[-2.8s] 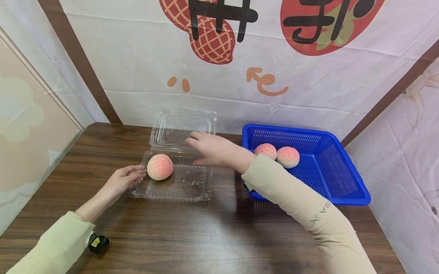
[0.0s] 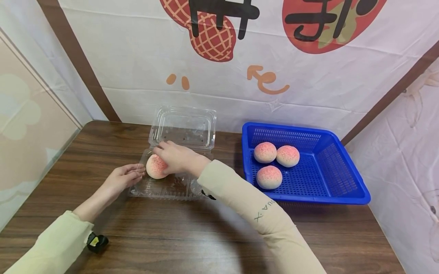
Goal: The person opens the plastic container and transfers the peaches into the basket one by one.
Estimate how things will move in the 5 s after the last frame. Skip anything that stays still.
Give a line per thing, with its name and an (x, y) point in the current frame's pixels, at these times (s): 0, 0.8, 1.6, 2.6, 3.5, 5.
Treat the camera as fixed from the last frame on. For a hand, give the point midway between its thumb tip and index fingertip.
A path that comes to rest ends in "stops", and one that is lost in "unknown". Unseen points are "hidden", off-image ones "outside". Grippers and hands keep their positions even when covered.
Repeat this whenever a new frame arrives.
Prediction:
pink and cream peach: (158, 166) (158, 166) (161, 170) (174, 174) (176, 164) (193, 147)
right hand: (149, 163) (144, 166) (147, 172) (158, 180) (162, 169) (178, 151)

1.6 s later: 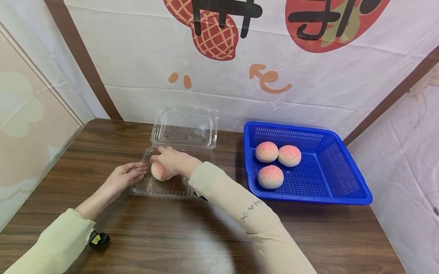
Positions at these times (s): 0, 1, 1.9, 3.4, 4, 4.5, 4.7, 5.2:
pink and cream peach: (163, 168) (175, 173) (177, 163) (195, 145) (203, 141) (212, 137) (215, 135) (223, 133)
right hand: (148, 170) (159, 179) (164, 168) (179, 150) (187, 146) (195, 143) (198, 141) (205, 139)

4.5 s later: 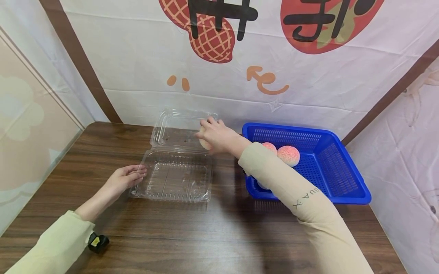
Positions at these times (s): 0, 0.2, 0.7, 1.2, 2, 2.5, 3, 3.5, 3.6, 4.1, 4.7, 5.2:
pink and cream peach: (210, 139) (213, 137) (221, 134) (227, 133) (239, 131) (249, 130) (255, 132) (261, 133) (262, 133) (271, 134) (280, 136) (287, 137)
right hand: (193, 145) (197, 143) (204, 141) (209, 139) (222, 137) (232, 136) (238, 137) (243, 140) (244, 140) (253, 140) (262, 141) (268, 142)

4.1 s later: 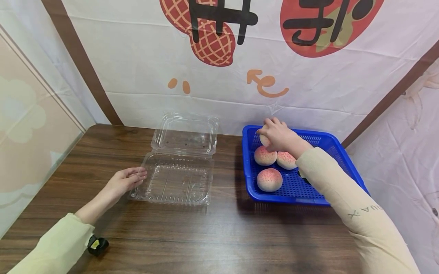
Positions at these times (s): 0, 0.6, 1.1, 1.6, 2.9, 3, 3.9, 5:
pink and cream peach: (271, 136) (280, 138) (287, 139) (293, 140) (307, 144) (308, 145) (311, 154) (310, 160)
right hand: (254, 142) (262, 143) (268, 144) (276, 144) (291, 147) (291, 147) (294, 157) unknown

